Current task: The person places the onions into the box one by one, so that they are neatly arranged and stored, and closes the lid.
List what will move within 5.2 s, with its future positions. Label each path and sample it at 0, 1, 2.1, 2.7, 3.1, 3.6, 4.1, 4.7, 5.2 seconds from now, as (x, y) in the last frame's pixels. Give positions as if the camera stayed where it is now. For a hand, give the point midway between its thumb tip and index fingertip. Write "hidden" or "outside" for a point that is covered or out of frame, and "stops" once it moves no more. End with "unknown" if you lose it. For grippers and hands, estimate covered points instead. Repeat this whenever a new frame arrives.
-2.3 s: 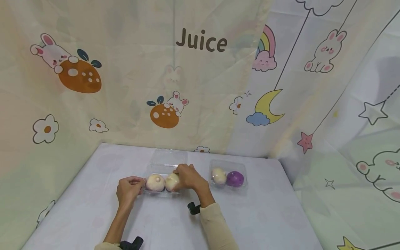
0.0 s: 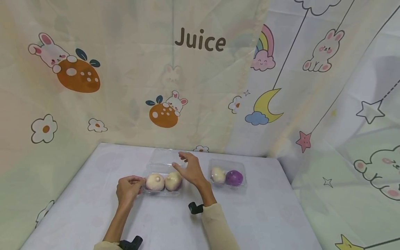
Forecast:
right hand: (176, 160) (188, 160) (186, 157) (189, 155) (190, 154) (190, 155) (190, 156) (188, 159) (187, 162)

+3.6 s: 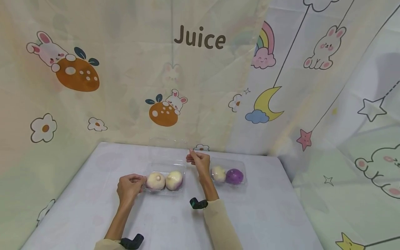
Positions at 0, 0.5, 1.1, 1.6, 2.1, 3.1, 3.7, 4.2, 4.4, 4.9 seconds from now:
right hand: (190, 153) (190, 155) (188, 158) (187, 161) (187, 164) (186, 169) (185, 170) stops

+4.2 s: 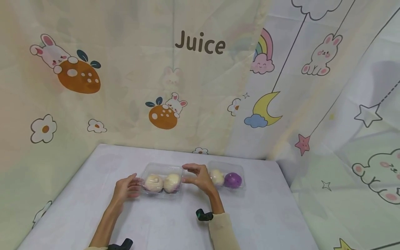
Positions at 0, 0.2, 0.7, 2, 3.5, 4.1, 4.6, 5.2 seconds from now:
clear plastic clamshell box: (162, 180) (162, 180) (163, 180) (164, 180) (163, 180) (165, 178) (167, 177) (169, 174)
pale peeled onion: (172, 183) (171, 183) (171, 183) (172, 182) (173, 182) (175, 180) (176, 178) (178, 176)
pale onion with stem nub: (154, 183) (153, 183) (154, 184) (154, 184) (155, 183) (157, 181) (159, 179) (161, 176)
left hand: (139, 179) (140, 181) (140, 183) (141, 185) (143, 192) (145, 191) (147, 189) (149, 186)
right hand: (183, 174) (183, 175) (183, 175) (187, 169) (181, 197) (182, 195) (184, 193) (185, 189)

